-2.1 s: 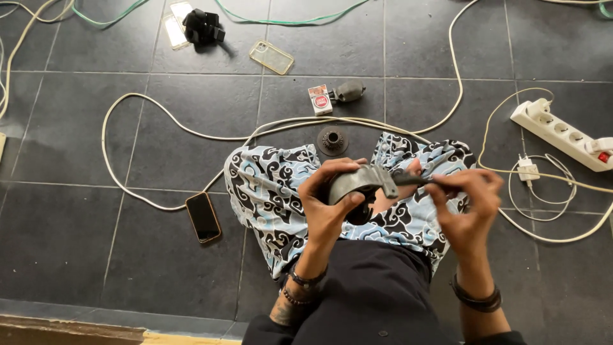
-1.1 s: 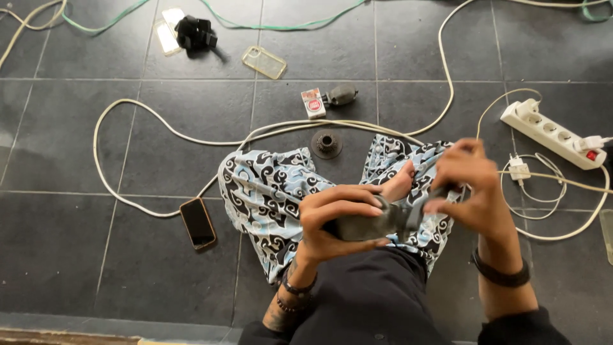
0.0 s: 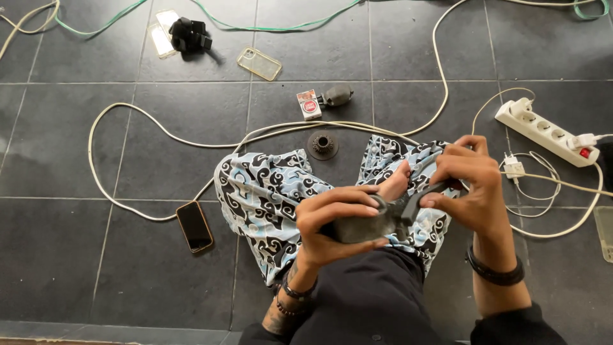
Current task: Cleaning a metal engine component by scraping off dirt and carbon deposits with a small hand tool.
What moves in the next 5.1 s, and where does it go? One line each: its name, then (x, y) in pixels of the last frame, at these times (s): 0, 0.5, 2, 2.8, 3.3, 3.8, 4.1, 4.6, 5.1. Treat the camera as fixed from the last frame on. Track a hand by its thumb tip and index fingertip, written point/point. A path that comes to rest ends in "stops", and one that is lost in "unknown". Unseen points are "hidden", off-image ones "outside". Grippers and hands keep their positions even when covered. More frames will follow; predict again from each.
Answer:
grey metal engine housing: (362, 224) (364, 213) (373, 210) (370, 220) (371, 223) (371, 222) (371, 226) (358, 210) (339, 202)
small dark cleaning brush: (423, 195) (430, 198) (409, 213) (428, 223) (426, 224) (423, 231) (424, 233) (436, 197) (432, 194)
left hand: (386, 242)/(374, 214) (383, 225)/(368, 207) (389, 216)/(381, 201) (357, 205)/(375, 188) (363, 210)/(373, 195) (368, 208)/(372, 193) (365, 212)/(374, 195) (338, 183)/(357, 179) (349, 204)/(331, 188)
right hand: (414, 207)/(436, 195) (435, 210)/(426, 212) (410, 232)/(410, 241) (420, 228)/(422, 219) (420, 232)/(427, 224) (414, 236)/(424, 233) (418, 240)/(427, 232) (431, 199)/(436, 198) (427, 199)/(439, 194)

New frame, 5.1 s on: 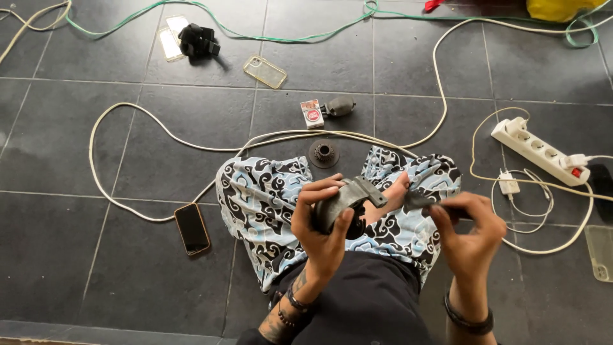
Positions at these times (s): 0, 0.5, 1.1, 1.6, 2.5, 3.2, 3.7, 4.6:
grey metal engine housing: (345, 206) (349, 207) (346, 207) (348, 209) (351, 213) (354, 213) (354, 212) (362, 216)
small dark cleaning brush: (431, 204) (421, 209) (423, 193) (396, 217) (395, 217) (396, 208) (391, 221) (398, 222)
left hand: (355, 208)/(338, 192) (365, 211)/(344, 198) (351, 202)/(341, 188) (325, 181)/(346, 175) (330, 183)/(353, 174) (328, 181)/(354, 173) (329, 184)/(349, 176) (337, 180)/(366, 178)
right hand: (426, 208)/(438, 204) (412, 214)/(425, 212) (416, 192)/(431, 195) (391, 215)/(391, 222) (389, 221)/(391, 225) (389, 210)/(391, 223) (386, 224)/(387, 236) (403, 217)/(401, 245)

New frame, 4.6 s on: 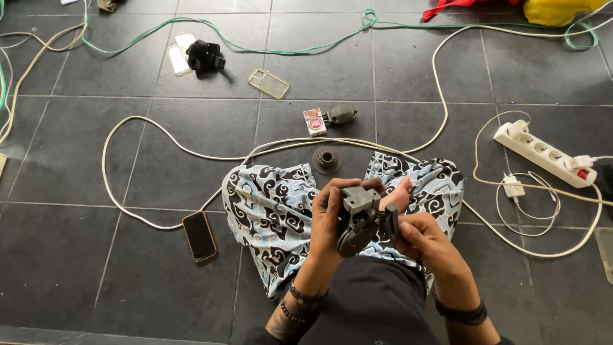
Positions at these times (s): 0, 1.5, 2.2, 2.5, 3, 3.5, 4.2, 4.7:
grey metal engine housing: (358, 219) (340, 217) (338, 201) (346, 193) (343, 198) (355, 202) (338, 189) (349, 194)
small dark cleaning brush: (397, 226) (387, 234) (384, 240) (401, 224) (390, 223) (374, 245) (393, 228) (387, 238)
left hand: (333, 185)/(362, 183) (313, 189)/(338, 183) (307, 182)/(339, 168) (317, 178)/(349, 165) (316, 188)/(347, 173) (326, 183)/(361, 172) (317, 189)/(327, 164) (329, 190)/(336, 164)
right hand: (401, 221)/(400, 249) (383, 239)/(385, 245) (381, 241)/(384, 256) (398, 225)/(397, 231) (389, 225)/(394, 221) (374, 249)/(380, 240) (393, 234)/(398, 230) (386, 242)/(388, 241)

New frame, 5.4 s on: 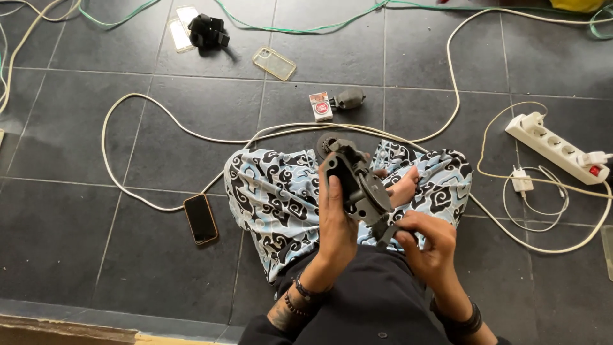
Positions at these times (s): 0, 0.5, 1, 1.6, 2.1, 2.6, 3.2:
grey metal engine housing: (357, 186) (346, 185) (353, 190) (356, 183) (357, 183) (345, 203) (352, 201)
small dark cleaning brush: (395, 230) (391, 224) (381, 231) (391, 231) (392, 231) (409, 227) (417, 226)
left hand: (335, 178)/(347, 150) (324, 178)/(335, 153) (333, 179)/(345, 155) (335, 178)/(348, 154) (333, 177)/(351, 154) (317, 176)/(364, 164) (324, 188)/(359, 154)
right hand: (392, 234)/(396, 231) (388, 228)/(393, 227) (381, 238)/(384, 235) (390, 236)/(397, 237) (394, 232)/(399, 232) (418, 228)/(405, 235) (424, 226)/(409, 230)

